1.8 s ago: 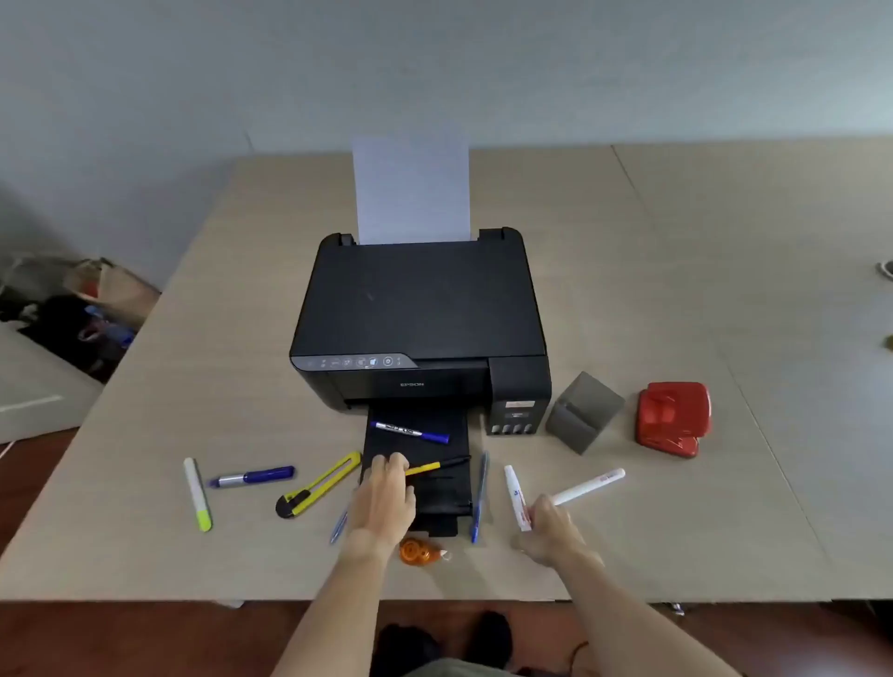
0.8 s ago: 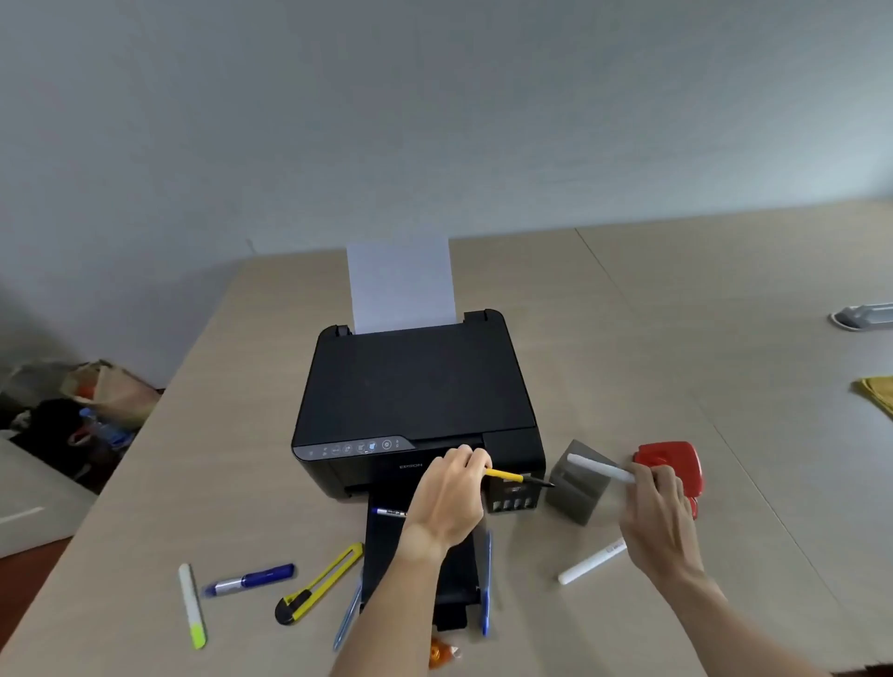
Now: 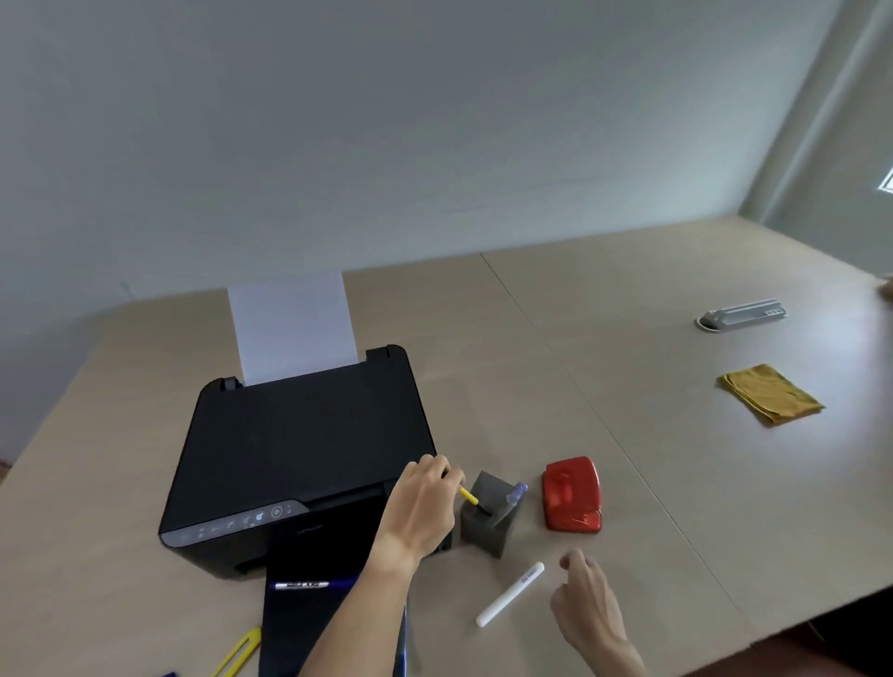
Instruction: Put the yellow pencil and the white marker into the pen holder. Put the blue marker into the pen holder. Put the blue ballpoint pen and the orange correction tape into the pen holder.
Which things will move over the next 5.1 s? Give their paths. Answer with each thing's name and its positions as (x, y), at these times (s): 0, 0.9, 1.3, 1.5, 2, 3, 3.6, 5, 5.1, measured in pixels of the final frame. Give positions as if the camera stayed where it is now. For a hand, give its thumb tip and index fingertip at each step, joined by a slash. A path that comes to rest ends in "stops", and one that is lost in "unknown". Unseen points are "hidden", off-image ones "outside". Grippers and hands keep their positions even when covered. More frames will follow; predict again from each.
white marker with pink end: (509, 595) (509, 595) (515, 617) (501, 578) (503, 502) hidden (481, 503) stops
blue marker with white label: (303, 589) (303, 589) (319, 593) (354, 605) (401, 570) (493, 488) (514, 511) stops
blue ballpoint pen: (405, 645) (405, 645) (405, 645) (405, 645) (405, 645) (405, 645) (405, 645) (513, 516) (518, 509)
orange correction tape: outside outside outside outside outside outside outside (478, 671) (479, 620)
left hand: (441, 478)/(458, 478) (384, 558)/(397, 559) (335, 603)/(334, 579) (352, 603)/(346, 583) (399, 580)/(401, 538) (497, 481)/(492, 479) (342, 603)/(350, 601) outside/(475, 650) (493, 635)/(476, 603)
right hand: (571, 592)/(562, 566) (551, 612)/(519, 574) (499, 620)/(489, 612) (513, 584)/(512, 591) (513, 479)/(505, 469) (630, 597)/(609, 579) (460, 630)/(469, 642) (559, 540)/(548, 528) (563, 536)/(547, 513)

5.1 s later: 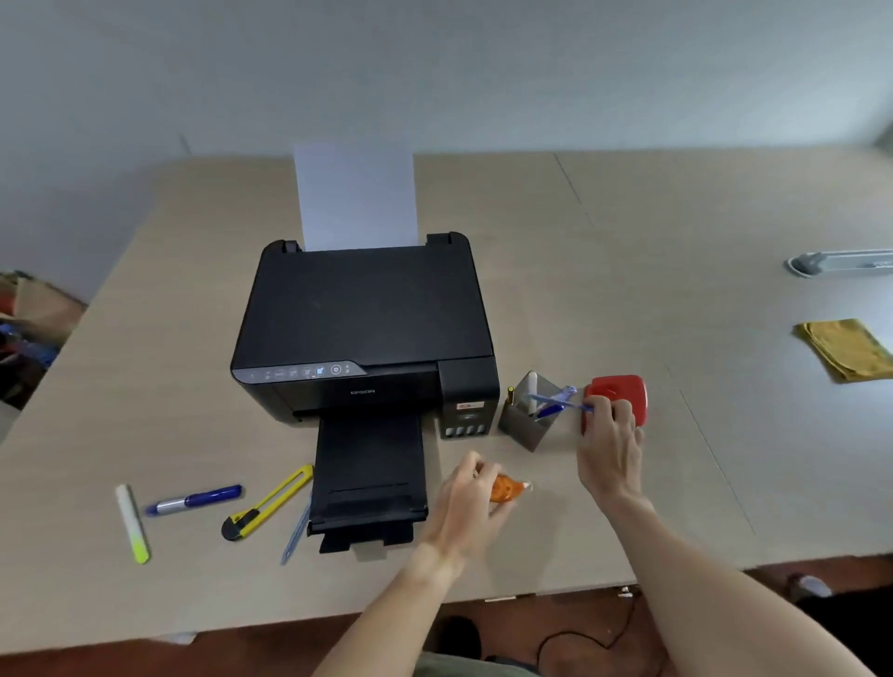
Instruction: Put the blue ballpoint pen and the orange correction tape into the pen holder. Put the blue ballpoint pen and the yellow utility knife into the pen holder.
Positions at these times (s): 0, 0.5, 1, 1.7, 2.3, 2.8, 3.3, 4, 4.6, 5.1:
blue ballpoint pen: (561, 402) (541, 381) hidden hidden hidden hidden hidden hidden hidden hidden
orange correction tape: (505, 489) (522, 404) (524, 393) (524, 393) (524, 393) (524, 393) (524, 393) hidden hidden hidden
blue ballpoint pen: (296, 535) (296, 535) (296, 535) (296, 535) (281, 527) (260, 449) (558, 389) hidden hidden hidden
yellow utility knife: (268, 504) (268, 504) (268, 504) (268, 504) (266, 495) (215, 465) (396, 436) (520, 378) (544, 367) (538, 371)
left hand: (521, 501)/(507, 473) (522, 407)/(519, 385) (528, 423)/(543, 409) (225, 534)/(231, 517) (235, 516)/(237, 489) (216, 472)/(204, 460) (392, 412)/(384, 405) (548, 372)/(534, 364) (547, 369)/(558, 336) (433, 422)/(442, 434)
right hand: (600, 433)/(588, 411) (600, 448)/(592, 447) (569, 503)/(563, 504) (304, 516)/(309, 518) (307, 537)/(289, 517) (258, 458)/(253, 448) (556, 394)/(560, 384) (581, 421)/(574, 406) (633, 454)/(623, 465) (514, 445)/(515, 465)

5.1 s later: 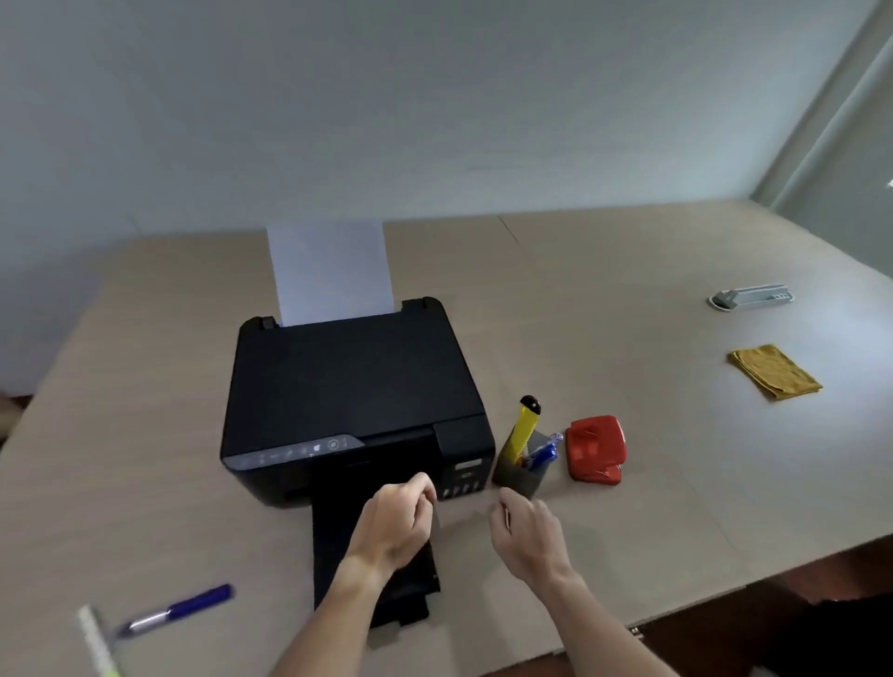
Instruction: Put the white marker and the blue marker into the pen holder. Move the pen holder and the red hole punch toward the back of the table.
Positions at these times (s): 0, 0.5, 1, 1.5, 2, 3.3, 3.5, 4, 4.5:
white marker with neon green end: (98, 643) (98, 643) outside outside (258, 565) hidden hidden (530, 443) hidden
blue and silver marker: (177, 610) (177, 610) (142, 655) (177, 600) (411, 501) (535, 457) (535, 457) (535, 457) (539, 450)
left hand: (418, 497)/(429, 509) (102, 647)/(106, 656) outside outside (248, 581)/(255, 574) (519, 421)/(517, 422) (507, 438)/(521, 430) (545, 464)/(521, 423) (525, 466)/(512, 404)
right hand: (499, 506)/(504, 527) (231, 593)/(238, 602) (181, 646)/(159, 635) (216, 611)/(194, 594) (434, 518)/(425, 509) (597, 484)/(585, 474) (610, 493)/(598, 482) (607, 496)/(596, 485) (623, 488)/(602, 442)

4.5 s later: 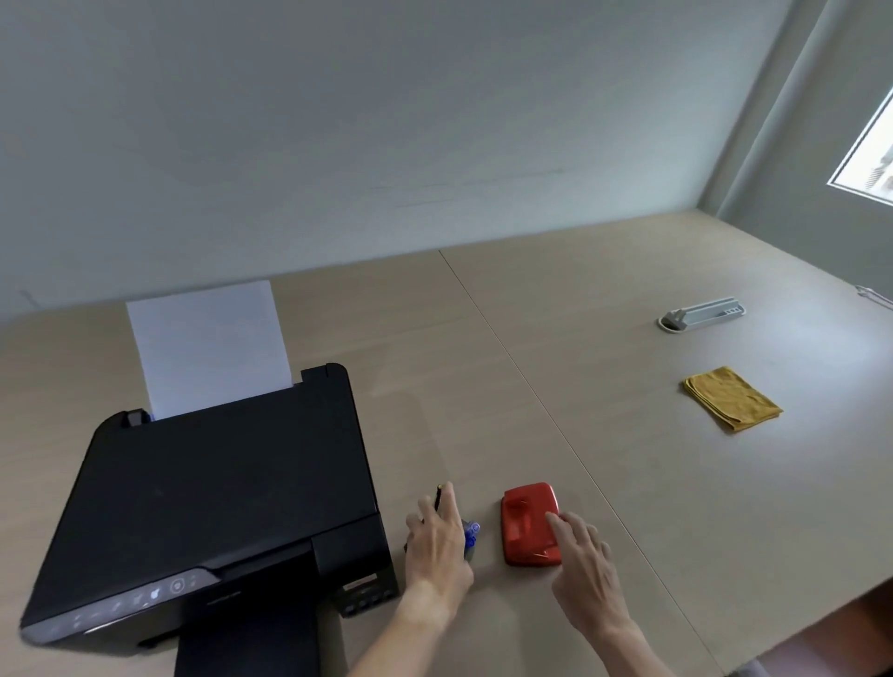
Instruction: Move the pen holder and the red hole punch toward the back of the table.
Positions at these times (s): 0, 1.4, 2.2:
yellow and black pencil: (438, 497) (393, 373) (393, 365)
gray pen holder: (449, 542) (374, 419) (376, 415)
red hole punch: (530, 523) (443, 415) (430, 412)
left hand: (455, 559)/(439, 481) (383, 404)/(385, 388) (389, 381)/(386, 375)
right hand: (574, 576)/(551, 517) (441, 406)/(437, 402) (423, 402)/(422, 400)

